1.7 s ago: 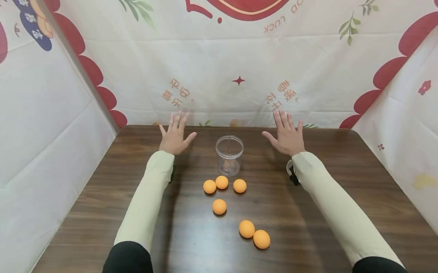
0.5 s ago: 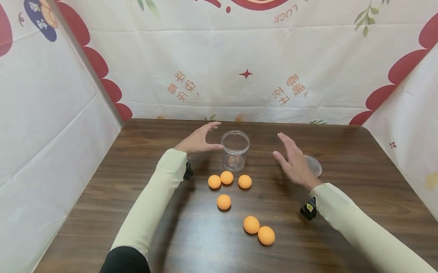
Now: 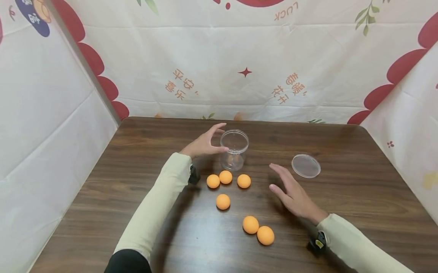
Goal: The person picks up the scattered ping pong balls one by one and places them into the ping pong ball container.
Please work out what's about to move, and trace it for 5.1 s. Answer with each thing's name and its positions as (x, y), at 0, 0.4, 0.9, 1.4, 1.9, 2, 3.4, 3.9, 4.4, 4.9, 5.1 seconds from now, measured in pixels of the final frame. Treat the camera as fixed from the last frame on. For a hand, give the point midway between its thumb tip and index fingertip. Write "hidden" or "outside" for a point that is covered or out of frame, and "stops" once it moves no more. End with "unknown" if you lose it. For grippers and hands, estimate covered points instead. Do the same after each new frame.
orange ping pong ball: (266, 235) (266, 235) (266, 235) (266, 235) (271, 233) (271, 233) (266, 196) (259, 174) (253, 157) (249, 147) (247, 143)
right hand: (277, 175) (273, 198) (268, 228) (268, 235) (274, 235) (274, 236) (269, 198) (262, 176) (257, 158) (252, 148) (250, 144)

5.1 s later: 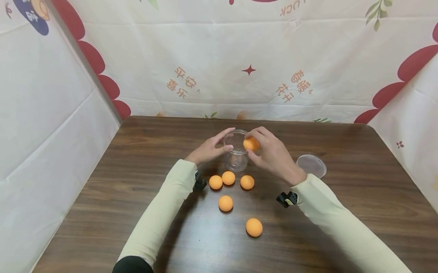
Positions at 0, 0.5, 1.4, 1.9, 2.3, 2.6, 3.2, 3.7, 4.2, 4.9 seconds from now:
orange ping pong ball: (251, 144) (244, 141) (243, 143) (241, 160) stops
right hand: (254, 145) (247, 140) (245, 145) (246, 146) (248, 148) (252, 152) (251, 175) (248, 184) stops

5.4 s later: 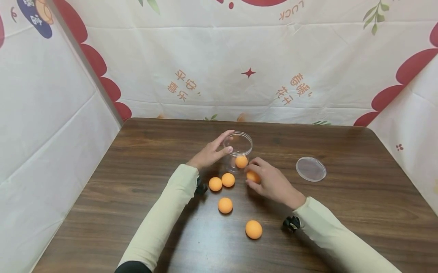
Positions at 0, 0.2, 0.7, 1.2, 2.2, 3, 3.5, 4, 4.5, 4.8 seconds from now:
orange ping pong ball: (253, 177) (254, 170) (252, 152) (247, 143) (243, 143) (229, 159) stops
right hand: (252, 177) (253, 171) (251, 152) (247, 143) (244, 143) (243, 144) (246, 145) (250, 157) (254, 190) (254, 210)

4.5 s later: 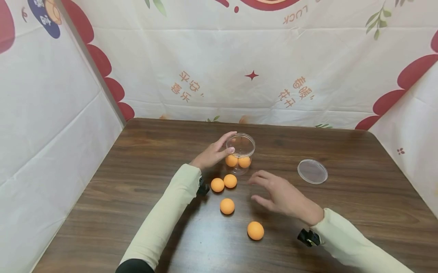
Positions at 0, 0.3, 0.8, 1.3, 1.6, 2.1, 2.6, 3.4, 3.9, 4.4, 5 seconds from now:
orange ping pong ball: (255, 231) (255, 231) (255, 230) (256, 230) (257, 230) (257, 218) (256, 197) (252, 166) (249, 153) (247, 147) (245, 148)
right hand: (256, 191) (256, 211) (254, 232) (255, 235) (255, 235) (255, 222) (254, 199) (251, 168) (249, 153) (246, 146) (244, 148)

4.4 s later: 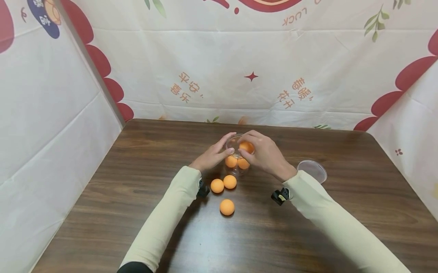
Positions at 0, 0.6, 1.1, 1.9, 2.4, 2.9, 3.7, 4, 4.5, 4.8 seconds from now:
left hand: (242, 141) (242, 141) (242, 141) (242, 141) (243, 141) (242, 141) (242, 141) (239, 144) (231, 161) (233, 171)

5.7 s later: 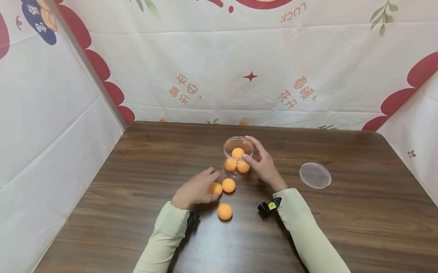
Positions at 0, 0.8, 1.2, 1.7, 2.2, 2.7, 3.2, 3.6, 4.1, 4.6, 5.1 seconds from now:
orange ping pong ball: (216, 190) (214, 184) (213, 178) (214, 166) (220, 153) (231, 144) (234, 147) (234, 148) (238, 164) stops
left hand: (227, 189) (224, 187) (224, 180) (224, 169) (231, 153) (241, 145) (244, 148) (245, 149) (245, 149) (240, 152) (228, 166)

